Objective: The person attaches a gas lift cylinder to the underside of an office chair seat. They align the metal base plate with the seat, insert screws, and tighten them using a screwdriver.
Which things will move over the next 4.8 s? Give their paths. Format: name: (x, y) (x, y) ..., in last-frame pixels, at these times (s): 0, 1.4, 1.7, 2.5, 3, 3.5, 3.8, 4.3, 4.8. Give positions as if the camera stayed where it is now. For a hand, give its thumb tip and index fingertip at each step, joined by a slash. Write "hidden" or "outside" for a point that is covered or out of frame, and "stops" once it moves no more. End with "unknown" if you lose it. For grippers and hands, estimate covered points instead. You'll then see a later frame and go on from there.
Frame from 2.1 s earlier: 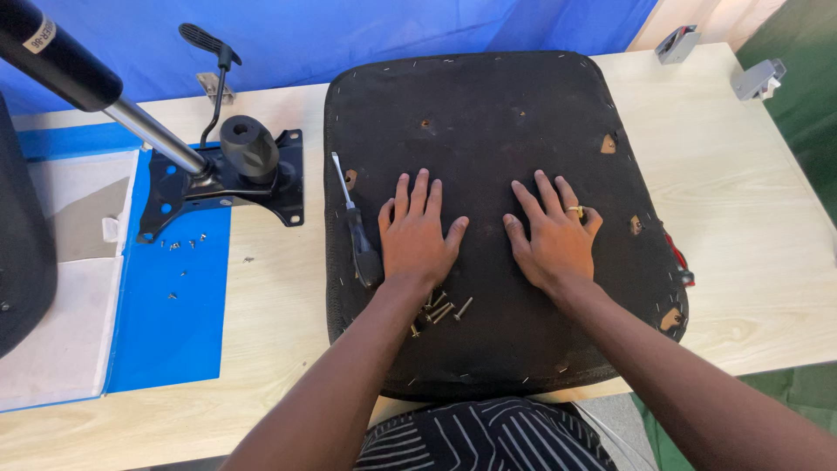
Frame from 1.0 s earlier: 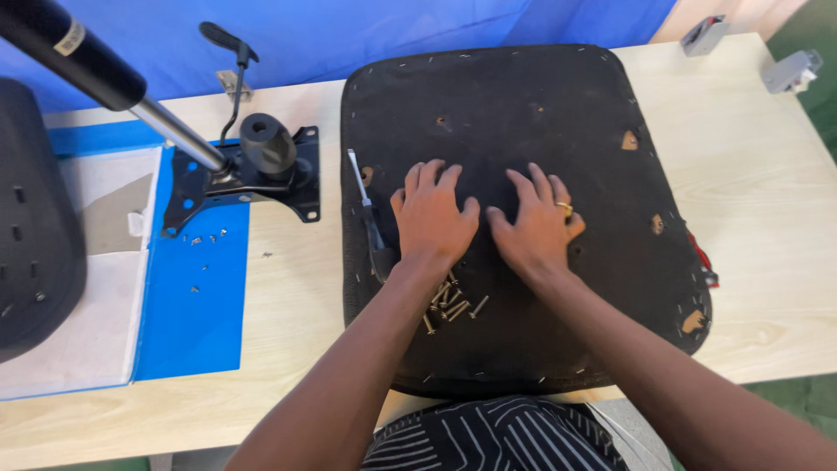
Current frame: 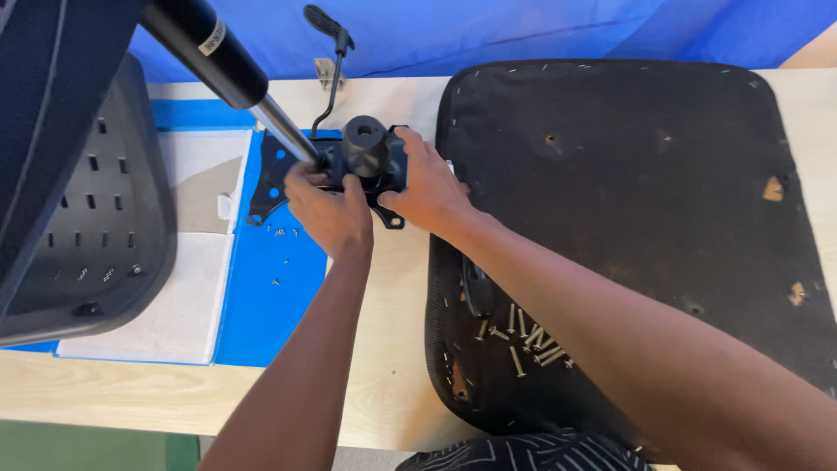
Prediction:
gas lift cylinder with black metal base plate and lever: (314, 160) (284, 125) (374, 97) (826, 154) (820, 195) (790, 185) (789, 181) (741, 221) (733, 217)
left hand: (349, 184)/(313, 165) (307, 93)/(292, 103) (399, 65)/(375, 66) (815, 134)/(796, 133) (801, 180)/(781, 179) (764, 192)/(747, 182) (762, 187)/(742, 181) (619, 216)/(622, 199) (592, 299)/(598, 260)
right hand: (385, 202)/(402, 128) (348, 154)/(363, 95) (440, 144)/(473, 78) (816, 245)/outside (799, 281)/outside (721, 280)/(815, 268) (708, 277)/(806, 266) (782, 331)/outside (753, 339)/(769, 293)

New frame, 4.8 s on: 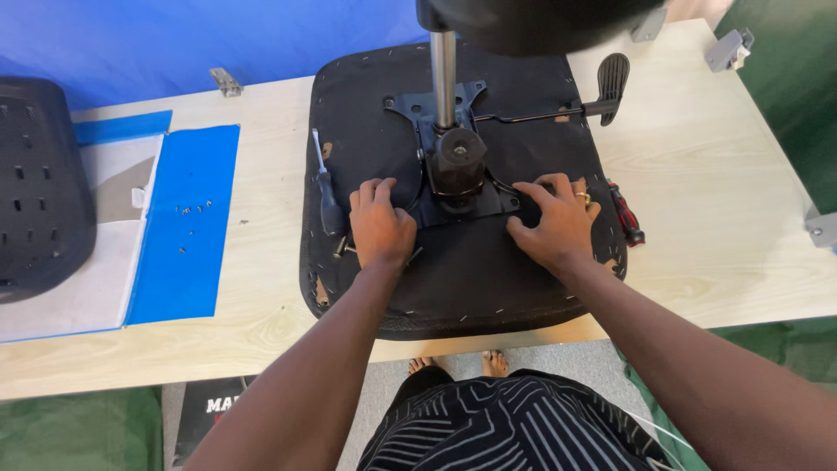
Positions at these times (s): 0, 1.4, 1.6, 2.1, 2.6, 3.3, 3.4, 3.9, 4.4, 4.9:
left hand: (392, 211)/(392, 181) (395, 226)/(395, 203) (394, 228)/(394, 204) (394, 226)/(395, 203) (396, 226)/(393, 206) (394, 226)/(392, 205) (393, 226)/(392, 205) (402, 225)/(393, 207) (397, 230)/(392, 207) (395, 226)/(394, 205)
right hand: (514, 225)/(518, 189) (505, 209)/(511, 192) (509, 204)/(512, 190) (501, 210)/(511, 190) (509, 214)/(509, 191) (508, 216)/(510, 194) (504, 219)/(509, 195) (503, 220)/(511, 198) (503, 219)/(511, 197) (498, 216)/(510, 198)

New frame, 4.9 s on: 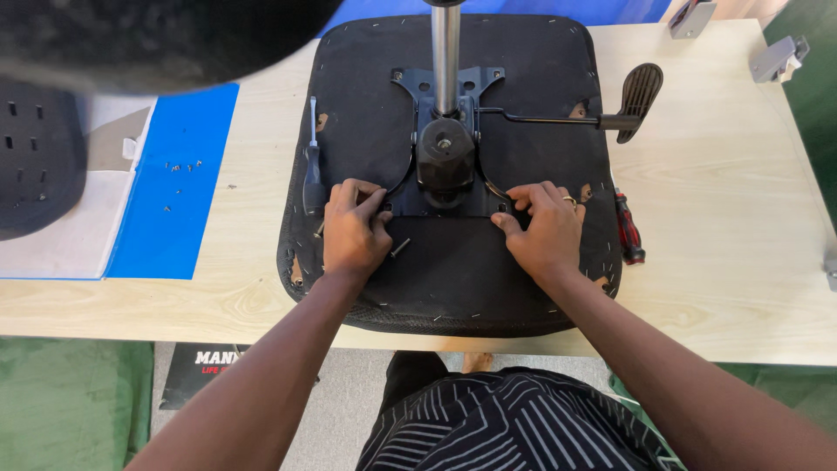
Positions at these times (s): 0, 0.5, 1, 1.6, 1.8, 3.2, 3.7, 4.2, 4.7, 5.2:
silver screw: hidden hidden hidden hidden (363, 218) (521, 202) (495, 209) (471, 203) (423, 199) (372, 191)
left hand: (382, 215)/(384, 193) (381, 212)/(384, 191) (380, 216)/(380, 193) (340, 202)/(344, 182) (356, 213)/(360, 203) (483, 226)/(479, 203) (486, 226)/(484, 210) (470, 221)/(467, 195) (417, 207)/(416, 183) (381, 196)/(371, 186)
right hand: (495, 218)/(510, 201) (495, 218)/(510, 203) (494, 219)/(507, 199) (491, 230)/(490, 211) (484, 233)/(483, 213) (520, 206)/(528, 189) (501, 208)/(505, 193) (474, 206)/(481, 197) (433, 207)/(437, 201) (460, 189)/(452, 207)

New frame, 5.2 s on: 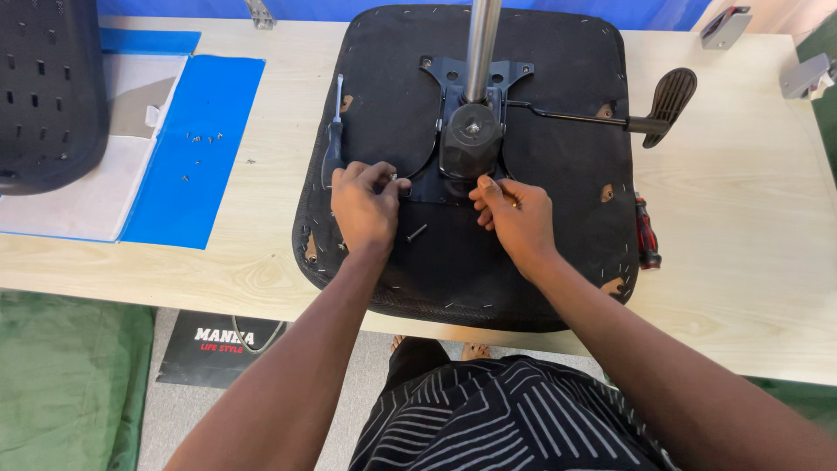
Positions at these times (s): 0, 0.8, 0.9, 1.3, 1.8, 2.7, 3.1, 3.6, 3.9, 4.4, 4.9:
silver screw: (394, 177) (404, 190) stops
left hand: (402, 183)/(393, 172) (398, 192)/(399, 181) (396, 197)/(403, 183) (400, 187)/(405, 181) (398, 193)/(408, 182) (414, 190)/(415, 185) (421, 195)/(417, 175) (401, 202)/(414, 190) (418, 189)/(401, 183) (403, 192)/(414, 174) (405, 197)/(412, 190)

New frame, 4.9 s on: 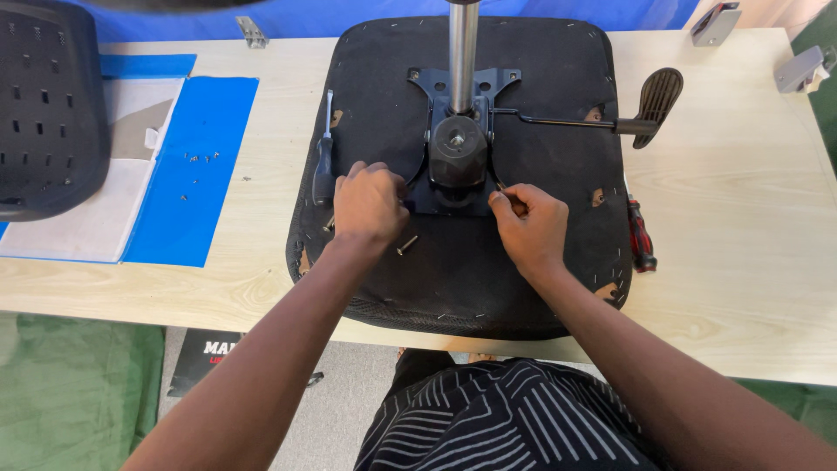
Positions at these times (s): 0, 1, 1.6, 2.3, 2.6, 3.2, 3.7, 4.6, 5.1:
left hand: (397, 205)/(403, 197) (389, 189)/(384, 193) (394, 195)/(397, 179) (407, 195)/(407, 193) (411, 196)/(388, 199) (411, 197)/(390, 200) (405, 199)/(393, 200) (400, 207)/(407, 197) (324, 182)/(336, 168)

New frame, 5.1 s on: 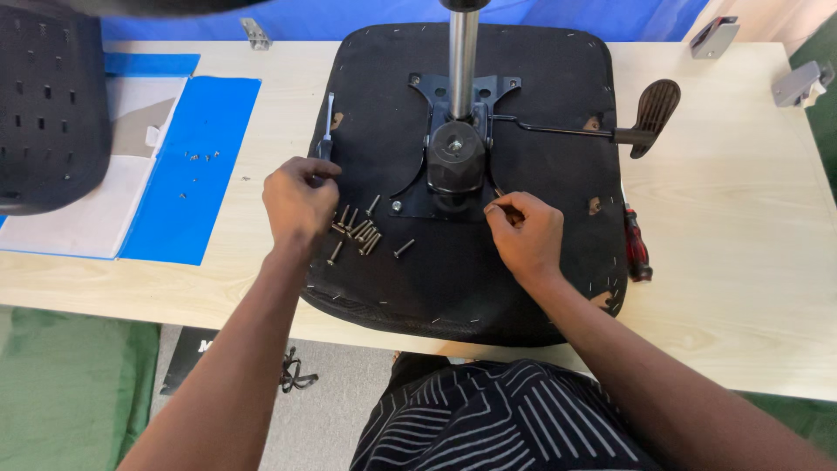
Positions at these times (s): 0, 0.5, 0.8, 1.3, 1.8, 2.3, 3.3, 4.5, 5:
silver screw: hidden hidden (372, 237) (370, 236) (458, 213) (497, 225) (547, 70) (531, 78) (525, 84)
left hand: (324, 185)/(335, 172) (353, 205)/(368, 192) (373, 235)/(389, 219) (373, 239)/(376, 226) (463, 233)/(461, 213) (500, 227)/(490, 218) (542, 206)/(538, 196) stops
right hand: (493, 207)/(491, 209) (493, 206)/(491, 208) (493, 206)/(491, 209) (493, 207)/(491, 210) (467, 207)/(468, 211) (501, 224)/(502, 223) (547, 70)/(545, 59) (538, 72)/(529, 66) (530, 79)/(528, 73)

